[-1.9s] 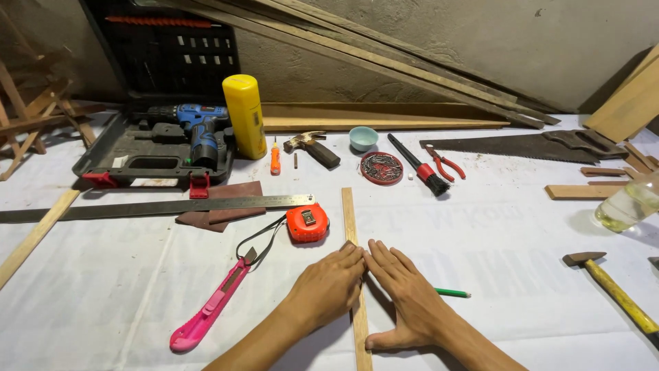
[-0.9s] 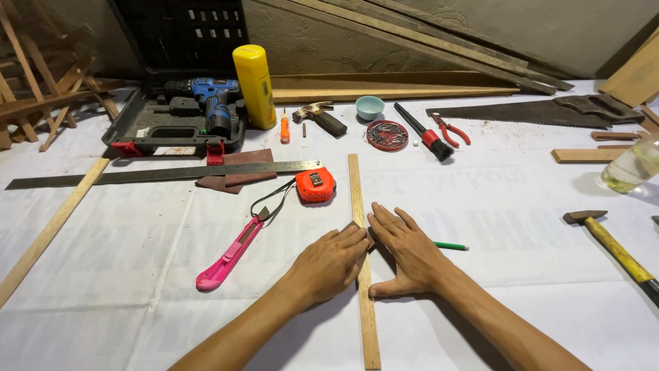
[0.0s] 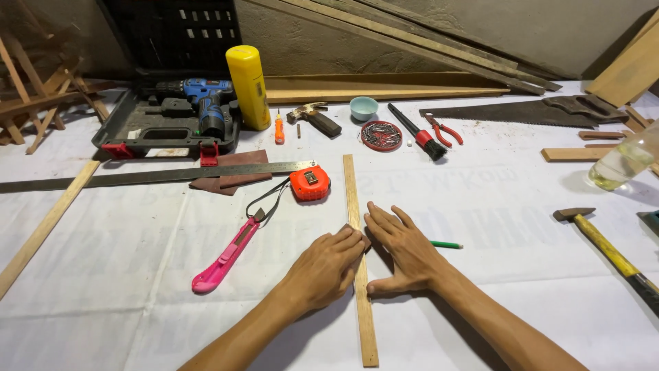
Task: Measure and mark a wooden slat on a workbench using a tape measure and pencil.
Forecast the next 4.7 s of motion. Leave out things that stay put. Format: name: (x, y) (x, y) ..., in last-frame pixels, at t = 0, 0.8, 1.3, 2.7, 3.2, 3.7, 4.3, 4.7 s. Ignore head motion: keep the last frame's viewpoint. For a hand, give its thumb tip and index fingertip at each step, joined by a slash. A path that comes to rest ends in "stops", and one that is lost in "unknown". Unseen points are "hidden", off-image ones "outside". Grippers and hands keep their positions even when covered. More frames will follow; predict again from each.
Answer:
folded brown sandpaper: (356, 239) (352, 197) (353, 187) (355, 196) (353, 188) (355, 263) (357, 246) (356, 199)
left hand: (353, 266)/(364, 242) (350, 218)/(356, 195) (352, 202)/(360, 180) (353, 211)/(354, 191) (354, 201)/(354, 184) (357, 286)/(353, 255) (355, 252)/(354, 225) (357, 212)/(352, 176)
right hand: (366, 291)/(372, 214) (361, 274)/(372, 205) (360, 279)/(371, 206) (365, 222)/(366, 191) (359, 212)/(362, 182) (362, 294)/(365, 250) (361, 269)/(368, 227) (356, 222)/(363, 181)

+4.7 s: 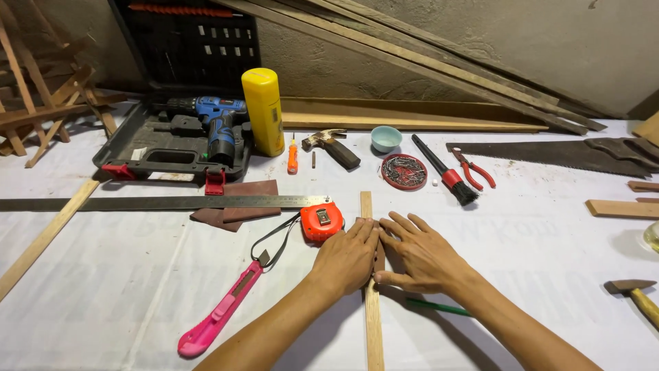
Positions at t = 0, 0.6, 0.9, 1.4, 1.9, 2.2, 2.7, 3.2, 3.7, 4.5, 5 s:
folded brown sandpaper: (375, 250) (376, 261) (376, 326) (374, 343) (376, 253) (379, 238) (376, 274) outside (377, 302) (377, 252) (372, 370)
left hand: (375, 266)/(371, 223) (374, 270)/(374, 243) (373, 344)/(371, 307) (370, 364)/(368, 312) (374, 260)/(369, 227) (376, 259)/(369, 210) (372, 281)/(371, 249) outside/(368, 344) (368, 317)/(367, 272) (370, 263)/(368, 228) outside/(364, 339)
right hand: (375, 280)/(384, 228) (373, 295)/(380, 245) (377, 369)/(382, 303) outside/(380, 321) (375, 279)/(378, 242) (375, 272)/(379, 221) (369, 330)/(385, 269) outside/(389, 350) (374, 361)/(386, 276) (371, 302)/(384, 234) outside/(387, 341)

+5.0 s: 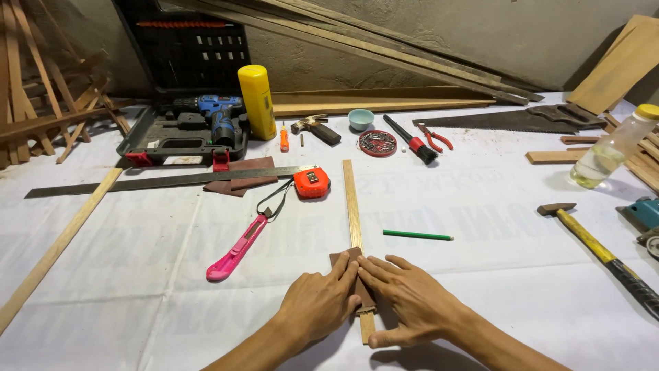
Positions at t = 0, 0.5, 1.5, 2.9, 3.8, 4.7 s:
folded brown sandpaper: (356, 281) (358, 255) (353, 215) (356, 184) (361, 245) (355, 214)
left hand: (356, 301)/(349, 260) (356, 269)/(350, 235) (352, 226)/(346, 199) (355, 197)/(348, 170) (357, 259)/(356, 224) (351, 227)/(350, 196)
right hand: (371, 345)/(368, 266) (366, 304)/(366, 238) (354, 249)/(360, 202) (355, 214)/(357, 172) (366, 300)/(372, 231) (355, 251)/(364, 202)

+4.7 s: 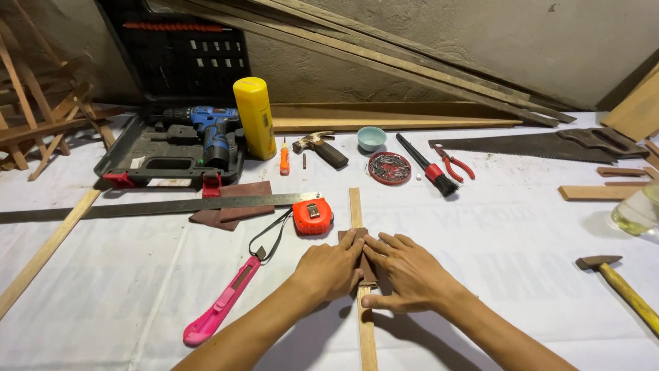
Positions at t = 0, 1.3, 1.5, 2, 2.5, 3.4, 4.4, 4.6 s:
folded brown sandpaper: (362, 259) (363, 329) (367, 362) (365, 299) (361, 223) (361, 277) (367, 300) (363, 254)
left hand: (357, 274)/(357, 234) (360, 348)/(357, 297) outside/(361, 329) (360, 316)/(362, 270) (353, 243)/(352, 206) (358, 293)/(358, 253) (362, 313)/(364, 274) (359, 266)/(358, 233)
right hand: (361, 308)/(373, 243) outside/(373, 310) outside/(379, 340) (366, 367)/(376, 280) (359, 266)/(364, 210) (362, 341)/(373, 263) (377, 364)/(381, 279) (364, 303)/(374, 237)

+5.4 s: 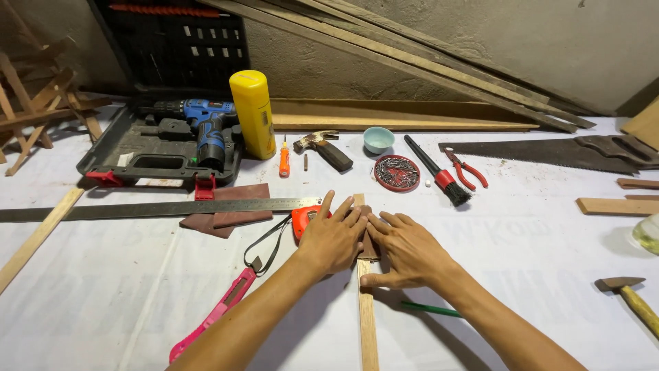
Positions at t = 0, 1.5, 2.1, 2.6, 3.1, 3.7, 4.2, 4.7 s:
folded brown sandpaper: (366, 236) (368, 269) (365, 218) (368, 306) outside (367, 290) (366, 210) (368, 251)
left hand: (361, 245)/(362, 215) (363, 285)/(364, 243) (360, 231)/(361, 201) (362, 318)/(364, 274) outside/(373, 365) (360, 305)/(363, 259) (358, 226)/(363, 196) (361, 266)/(366, 229)
right hand: (361, 289)/(376, 222) (361, 326)/(377, 249) (359, 271)/(377, 209) outside/(380, 279) outside (360, 349)/(378, 270) (356, 254)/(375, 202) (357, 306)/(379, 237)

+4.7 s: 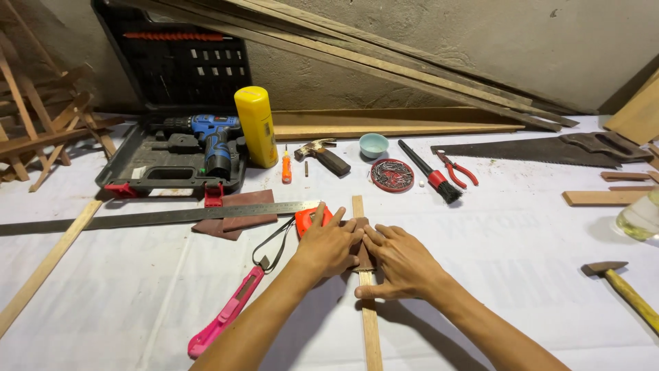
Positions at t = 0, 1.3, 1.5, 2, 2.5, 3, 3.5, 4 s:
short wooden slat: (368, 295) (368, 295) (368, 295) (365, 297) (356, 303) (364, 316) stops
folded brown sandpaper: (362, 247) (290, 333) (286, 338) (285, 337) (285, 337) (285, 337) (285, 337) (293, 335)
left hand: (357, 263)/(361, 229) (295, 307)/(297, 293) (288, 307)/(288, 300) (380, 323)/(357, 310) (360, 318)/(347, 284) (366, 342)/(355, 312) (293, 310)/(293, 285) (289, 324)/(287, 289)
right hand: (354, 298)/(373, 235) outside/(301, 317) outside/(297, 314) (370, 370)/(375, 285) (379, 367)/(371, 294) outside/(370, 309) outside/(311, 298) outside/(293, 297)

